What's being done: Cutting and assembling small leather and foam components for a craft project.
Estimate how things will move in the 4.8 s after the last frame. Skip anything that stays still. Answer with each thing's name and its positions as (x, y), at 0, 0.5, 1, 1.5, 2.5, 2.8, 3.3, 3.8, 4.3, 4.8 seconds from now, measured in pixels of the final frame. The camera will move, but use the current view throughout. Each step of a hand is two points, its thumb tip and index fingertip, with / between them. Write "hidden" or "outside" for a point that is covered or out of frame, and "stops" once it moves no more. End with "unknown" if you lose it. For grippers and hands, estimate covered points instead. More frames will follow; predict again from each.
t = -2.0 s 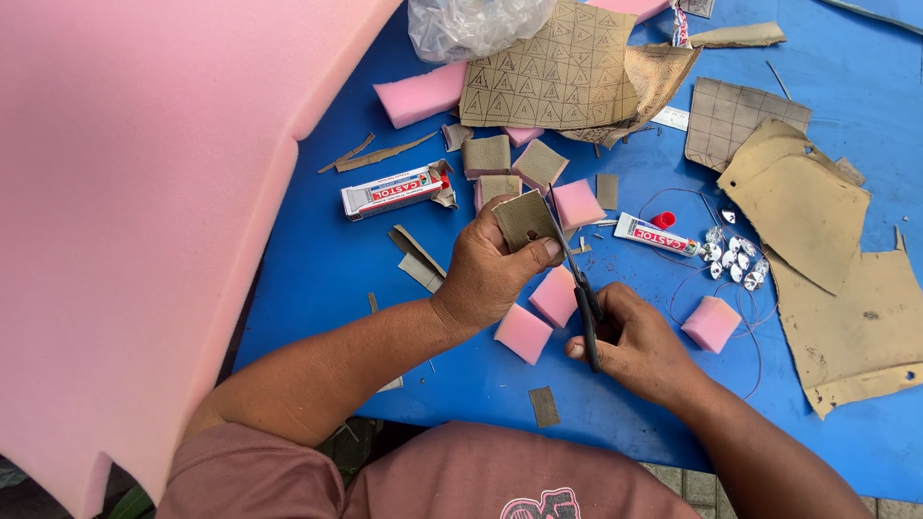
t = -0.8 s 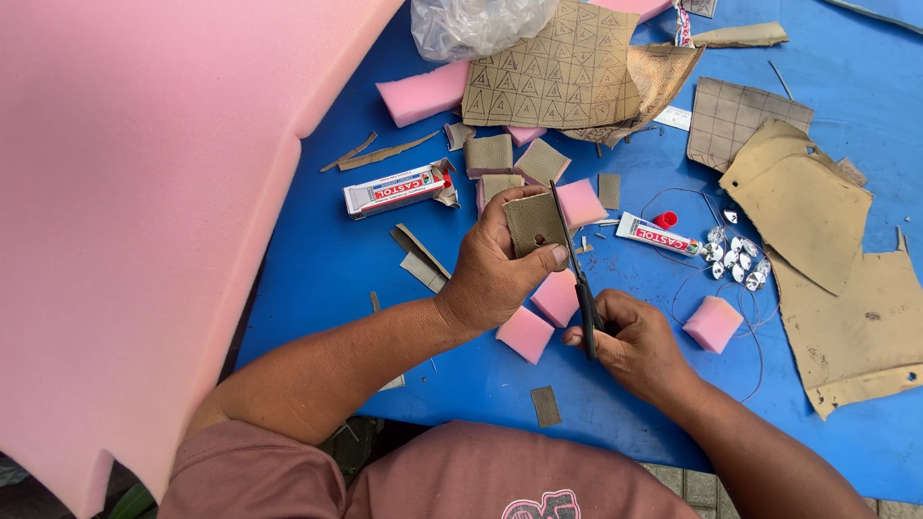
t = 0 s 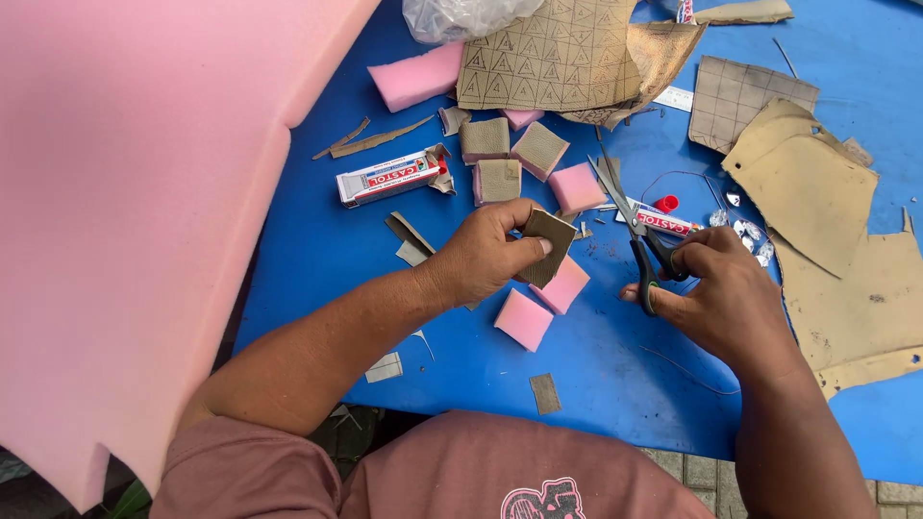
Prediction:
tan leather rectangle with a hole: (545, 248) (562, 244) (560, 335) (573, 311) (576, 323) (573, 318) (581, 318) (570, 318) (574, 326) (584, 307)
pink foam cube: (522, 320) (522, 320) (531, 321) (541, 321) (549, 310) (549, 306) (552, 307) (556, 308) (560, 310) (555, 295)
pink foam cube: (562, 285) (562, 285) (562, 285) (572, 264) (574, 264) (574, 264) (576, 264) (585, 256) stops
left hand: (548, 243)/(560, 234) (556, 235)/(562, 224) (562, 317)/(572, 299) (523, 327)/(541, 288) (543, 355)/(533, 301) (545, 364)/(534, 303) (554, 372)/(548, 324) (547, 382)/(551, 325) (558, 330)/(544, 312) (565, 316)/(566, 285)
right hand: (628, 293)/(671, 286) (643, 290)/(674, 277) (593, 330)/(604, 262) (598, 297)/(594, 286) (592, 297)/(585, 298) (587, 292)/(577, 289) (584, 287)/(571, 287) (583, 314)/(574, 312) (583, 321)/(577, 287) (586, 327)/(586, 282)

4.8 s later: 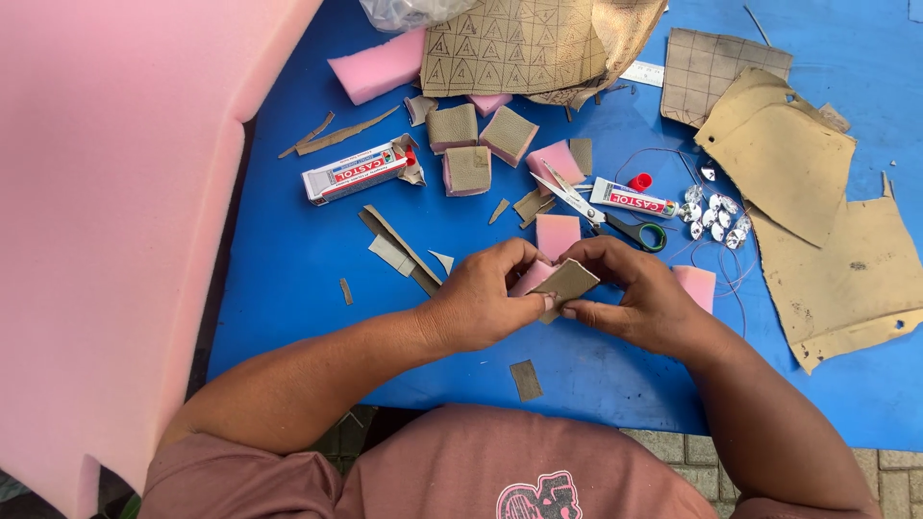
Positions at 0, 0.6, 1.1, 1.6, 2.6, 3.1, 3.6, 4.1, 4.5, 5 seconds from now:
black-handled scissors: (600, 218) (600, 218) (603, 222) (596, 244) (557, 260) (554, 261) (555, 253) (558, 260) (574, 248) (550, 258)
tan leather rectangle with a hole: (562, 290) (511, 221) (486, 209) (476, 200) (494, 228) (499, 229) (495, 223) (497, 224) (493, 220) (490, 216)
pink foam cube: (535, 280) (532, 232) (514, 216) (503, 197) (517, 217) (525, 221) (527, 223) (528, 225) (523, 221) (519, 211)
left hand: (543, 300)/(544, 269) (518, 225)/(526, 205) (490, 211)/(507, 188) (491, 197)/(489, 179) (523, 233)/(520, 201) (521, 229)/(521, 207) (509, 217)/(509, 198) (518, 227)/(517, 198) (510, 218)/(509, 193) (515, 221)/(511, 190)
right hand: (566, 310)/(564, 265) (669, 248)/(668, 235) (634, 263)/(648, 247) (585, 313)/(608, 279) (547, 329)/(589, 280) (542, 322)/(588, 284) (544, 298)/(580, 294) (546, 320)/(583, 288) (556, 294)/(586, 298) (540, 315)/(587, 283)

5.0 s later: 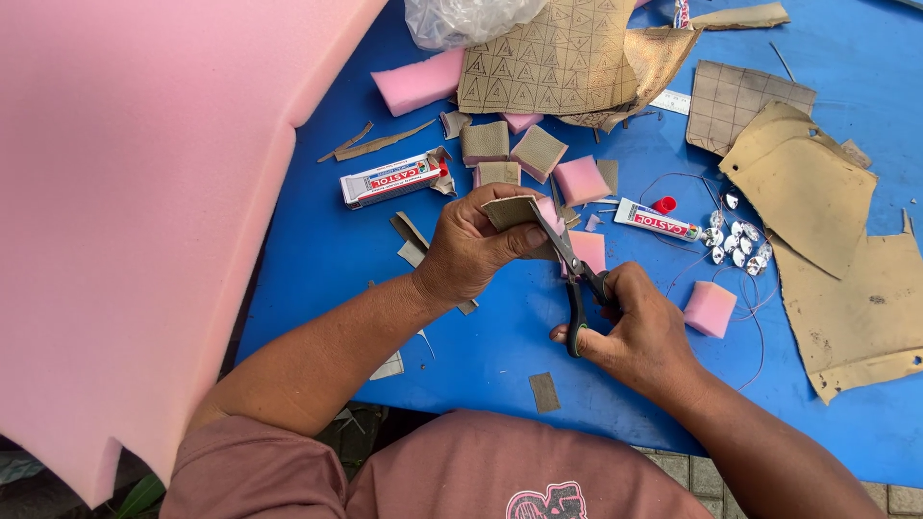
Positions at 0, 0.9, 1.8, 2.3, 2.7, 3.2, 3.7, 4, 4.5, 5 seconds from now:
black-handled scissors: (574, 271) (577, 274) (612, 249) (640, 225) (624, 265) (615, 254) (571, 270) stops
tan leather rectangle with a hole: (519, 226) (518, 227) (575, 305) (585, 289) (595, 313) (530, 222) (508, 197) (513, 199) (516, 205) (520, 205)
pink foam cube: (547, 223) (545, 227) (556, 290) (562, 279) (581, 325) (554, 368) stops
left hand: (544, 233)/(541, 203) (539, 232)/(542, 206) (582, 316)/(586, 235) (574, 303)/(575, 277) (586, 334)/(565, 298) (553, 235)/(542, 226) (538, 211)/(523, 197) (545, 210)/(527, 196) (550, 215)/(529, 188) (549, 220)/(527, 182)
right hand: (559, 327)/(607, 298) (562, 328)/(601, 305) (582, 296)/(615, 263) (606, 271)/(643, 254) (608, 292)/(645, 268) (588, 312)/(605, 303) (557, 328)/(591, 310) stops

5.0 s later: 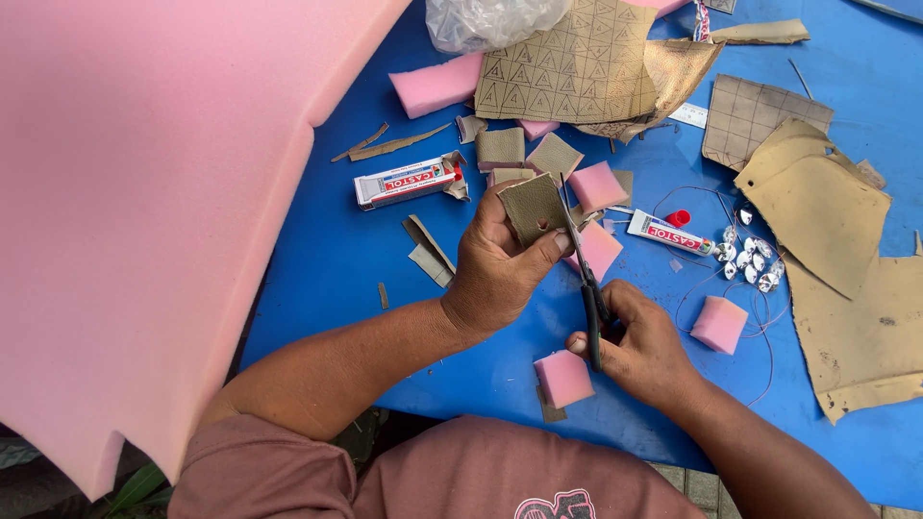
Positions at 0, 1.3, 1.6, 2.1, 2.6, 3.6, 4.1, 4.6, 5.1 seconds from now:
black-handled scissors: (586, 274) (588, 272) (584, 273) (584, 271) (585, 277) (583, 272) (630, 252) (664, 249) (661, 246)
tan leather rectangle with a hole: (537, 213) (543, 221) (538, 219) (539, 222) (544, 230) (546, 232) (549, 238) (584, 280) (588, 267)
left hand: (565, 229)/(544, 190) (564, 242)/(551, 188) (554, 233)/(539, 198) (554, 231)/(533, 200) (559, 242)/(542, 205) (564, 244)/(552, 197) (567, 246)/(557, 216) (563, 232)/(571, 250) (575, 271)/(583, 228)
right hand: (568, 332)/(600, 326) (573, 329)/(601, 324) (567, 327)/(596, 323) (565, 330)/(595, 322) (562, 336)/(596, 322) (564, 329)/(597, 328) (592, 308)/(599, 292) (610, 293)/(636, 270) (620, 281)/(647, 258)

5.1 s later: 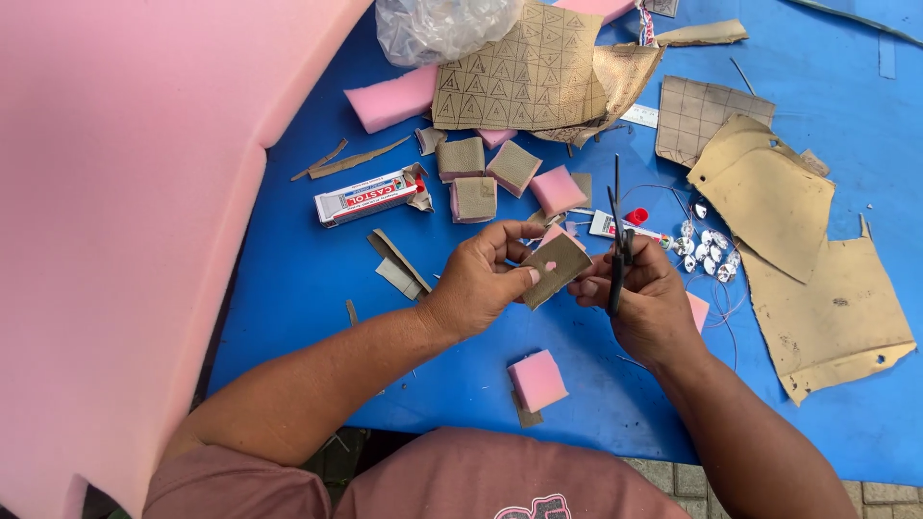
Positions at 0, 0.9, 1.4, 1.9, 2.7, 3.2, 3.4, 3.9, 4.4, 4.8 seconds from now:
black-handled scissors: (620, 245) (615, 254) (573, 288) (561, 283) (553, 277) (549, 272) stops
tan leather rectangle with a hole: (552, 270) (520, 241) (485, 209) (486, 214) (485, 214) (485, 214) (492, 218) (492, 217) (497, 219) (502, 221)
left hand: (540, 274)/(545, 232) (532, 248)/(531, 237) (507, 223)/(498, 213) (510, 221)/(498, 213) (515, 221)/(497, 196) (514, 221)/(492, 185) (521, 233)/(494, 191) (519, 233)/(491, 188) (525, 238)/(499, 193) (525, 241)/(508, 194)
right hand: (584, 282)/(608, 257) (572, 308)/(577, 284) (552, 345)/(577, 329) (540, 337)/(569, 324) (537, 331)/(579, 328) (535, 326)/(575, 321) (531, 332)/(574, 321) (533, 325)/(575, 316) stops

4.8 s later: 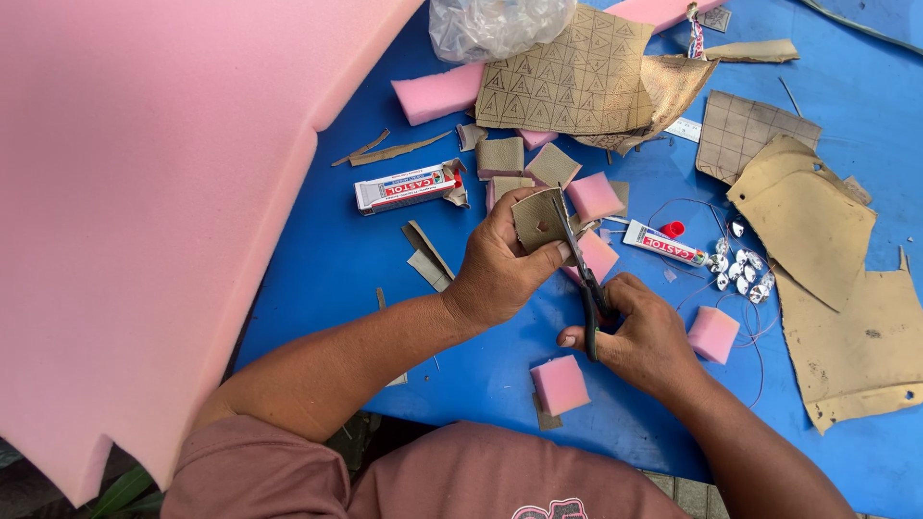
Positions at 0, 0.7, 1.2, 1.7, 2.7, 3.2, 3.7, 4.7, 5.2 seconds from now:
tan leather rectangle with a hole: (541, 223) (547, 232) (547, 236) (547, 228) (550, 233) (550, 236) (553, 235) (556, 244) (559, 251)
left hand: (562, 245)/(549, 197) (588, 262)/(585, 226) (586, 272)/(588, 231) (565, 245)/(561, 189) (564, 251)/(560, 175) (562, 253)/(562, 177) (558, 230)/(559, 225) (565, 226)/(568, 238) (568, 238)/(570, 247)
right hand: (561, 327)/(602, 323) (579, 333)/(610, 310) (571, 334)/(614, 323) (560, 336)/(598, 334) (558, 336)/(595, 330) (562, 330)/(596, 329) stops

